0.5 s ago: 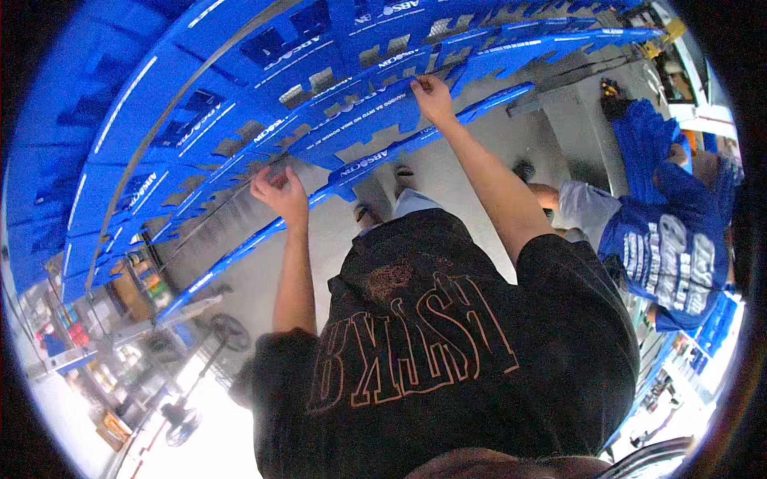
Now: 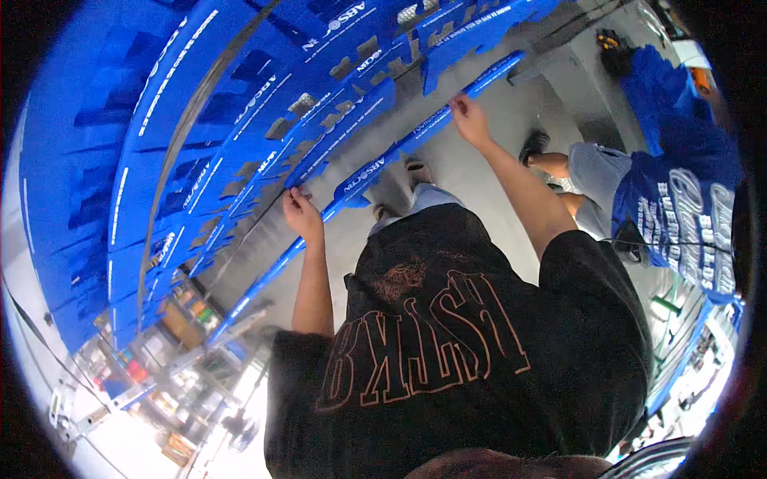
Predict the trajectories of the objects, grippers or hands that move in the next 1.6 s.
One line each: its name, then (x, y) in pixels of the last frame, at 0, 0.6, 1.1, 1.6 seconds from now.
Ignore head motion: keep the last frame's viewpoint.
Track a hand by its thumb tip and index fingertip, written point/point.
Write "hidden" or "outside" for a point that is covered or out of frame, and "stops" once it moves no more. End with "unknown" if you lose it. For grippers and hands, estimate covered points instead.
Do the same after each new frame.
left hand: (294, 191)/(296, 190) (319, 124)/(305, 115) (415, 36)/(453, 43) (557, 382)/outside
right hand: (450, 104)/(451, 102) (480, 166)/(478, 165) (449, 208)/(449, 209) (422, 204)/(423, 206)

